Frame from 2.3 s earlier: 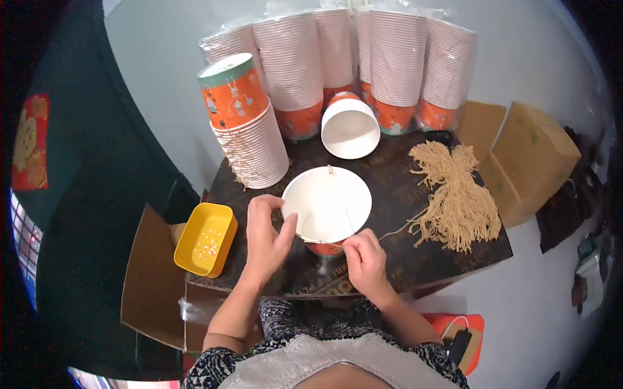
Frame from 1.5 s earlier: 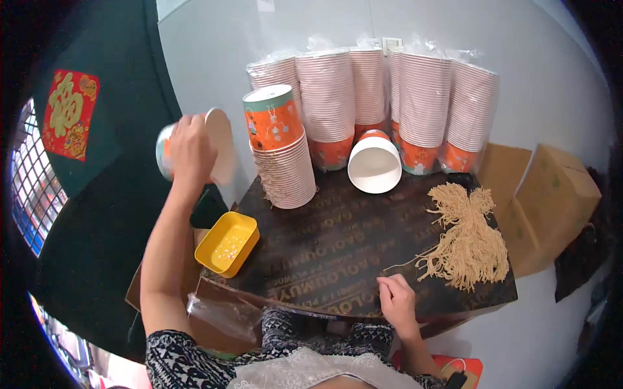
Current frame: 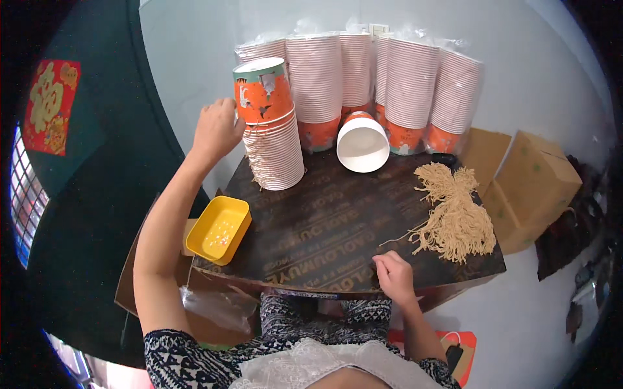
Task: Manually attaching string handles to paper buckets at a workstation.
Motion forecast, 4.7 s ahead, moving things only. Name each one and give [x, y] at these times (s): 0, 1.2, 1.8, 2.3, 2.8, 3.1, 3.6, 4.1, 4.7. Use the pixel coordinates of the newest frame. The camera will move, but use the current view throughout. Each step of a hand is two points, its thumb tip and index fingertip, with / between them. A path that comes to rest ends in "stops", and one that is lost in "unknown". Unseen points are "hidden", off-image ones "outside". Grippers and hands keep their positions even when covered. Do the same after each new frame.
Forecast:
orange paper bucket: [363, 146] [363, 146] [363, 143] [362, 151] [347, 187] [331, 209] [327, 209] [329, 213] [328, 217]
left hand: [240, 116]/[233, 110] [341, 219]/[336, 216] [338, 215]/[334, 217] [337, 214]/[331, 217] [308, 194]/[309, 193] [330, 225]/[325, 185] [335, 242]/[327, 187] [335, 251]/[327, 195] [330, 269]/[331, 224]
right hand: [380, 261]/[377, 259] [385, 178]/[388, 172] [383, 140]/[386, 135] [386, 149]/[386, 146] [386, 181]/[382, 162] [365, 195]/[365, 190] [368, 227]/[358, 229] [359, 248]/[352, 247] [356, 252]/[350, 249]

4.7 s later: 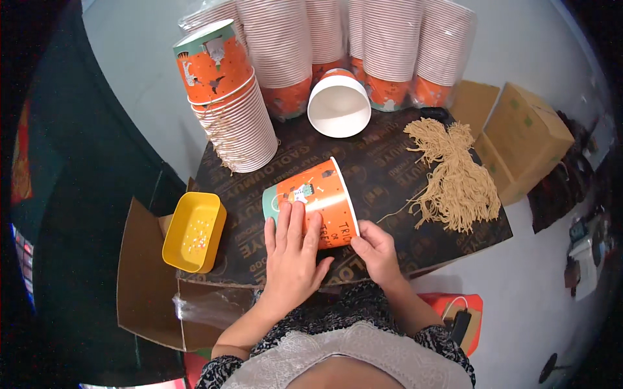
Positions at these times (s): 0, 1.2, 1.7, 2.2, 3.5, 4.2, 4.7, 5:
orange paper bucket: [311, 204] [308, 206] [311, 202] [310, 213] [300, 211] [280, 206] stops
piece of tan twine: [391, 215] [391, 215] [391, 215] [391, 215] [391, 215] [391, 215] [387, 215] [366, 232]
left hand: [324, 261]/[316, 213] [323, 253]/[322, 240] [323, 261]/[323, 249] [324, 239]/[321, 218] [329, 246]/[324, 241] [183, 221]/[181, 223] [214, 224]/[201, 209] [278, 251]/[273, 236]
right hand: [351, 238]/[343, 234] [348, 237]/[344, 232] [341, 251]/[345, 246] [348, 252]/[340, 242] [334, 251]/[331, 246] [310, 245]/[304, 234] [387, 218]/[388, 213] [366, 239]/[368, 237]

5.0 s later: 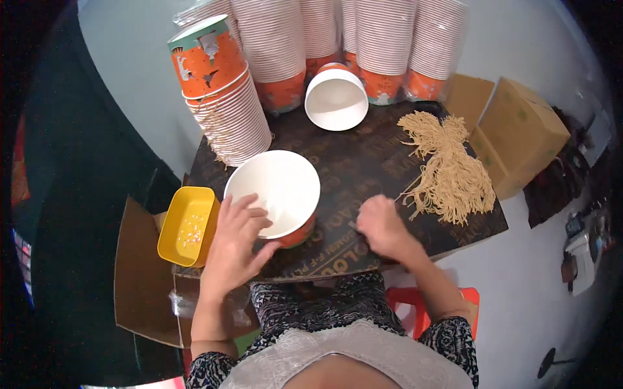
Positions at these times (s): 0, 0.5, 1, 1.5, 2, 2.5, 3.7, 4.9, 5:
orange paper bucket: [275, 198] [276, 197] [276, 197] [276, 196] [276, 196] [276, 197] [286, 190] stops
piece of tan twine: [362, 224] [321, 247] [314, 237] [309, 230] [311, 228] [309, 228] [318, 202] [323, 192] [324, 183]
left hand: [273, 242]/[268, 227] [282, 243]/[275, 227] [272, 240]/[264, 230] [270, 220]/[277, 205] [291, 222]/[307, 210] [296, 225]/[308, 218] [316, 203]/[306, 213] [325, 204]/[320, 201] [323, 203]/[319, 202]
right hand: [362, 231]/[364, 229] [323, 250]/[328, 232] [317, 239]/[323, 228] [311, 230]/[317, 219] [315, 231]/[320, 222] [312, 231]/[316, 219] [315, 208]/[314, 213] [335, 190]/[323, 194] [342, 187]/[331, 188]

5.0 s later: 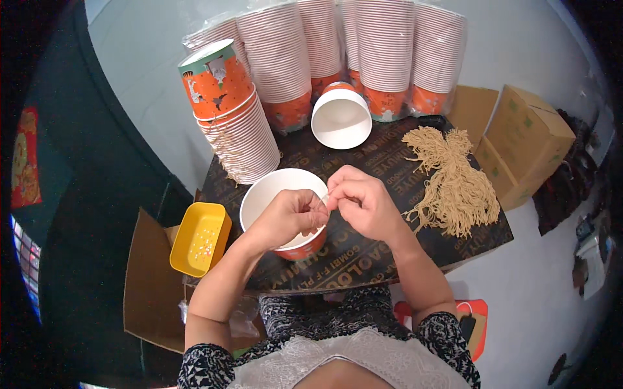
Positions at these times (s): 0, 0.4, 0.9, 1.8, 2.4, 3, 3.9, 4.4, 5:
piece of tan twine: [324, 201] [326, 209] [323, 223] [326, 209] [325, 212] [321, 215] [333, 207] [324, 217] [329, 220]
left hand: [325, 219]/[321, 219] [324, 218]/[320, 218] [322, 217]/[317, 215] [317, 220]/[314, 215] [319, 218]/[313, 212] [317, 217]/[317, 211] [317, 215]/[312, 211] [309, 207]/[303, 203] [314, 220]/[313, 216]
right hand: [341, 205]/[330, 206] [333, 216]/[330, 208] [331, 225]/[334, 221] [334, 210]/[325, 204] [333, 213]/[330, 207] [326, 214]/[316, 211] [329, 219]/[331, 215] [335, 235]/[334, 232] [337, 218]/[336, 218]

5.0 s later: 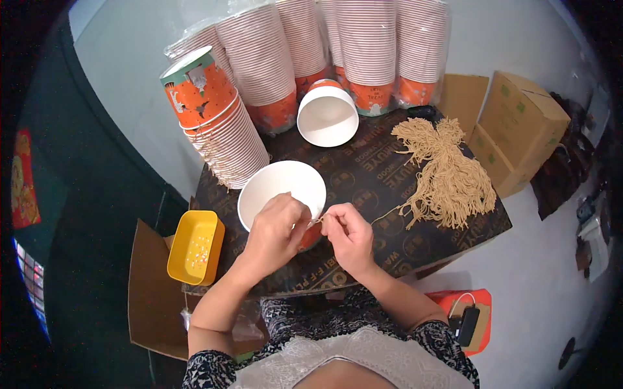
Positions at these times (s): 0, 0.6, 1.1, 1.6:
left hand: [303, 221]/[301, 217] [317, 222]/[308, 217] [319, 222]/[314, 218] [307, 221]/[310, 215]
right hand: [327, 218]/[326, 217] [323, 214]/[316, 220] [330, 213]/[322, 226] [328, 215]/[315, 224]

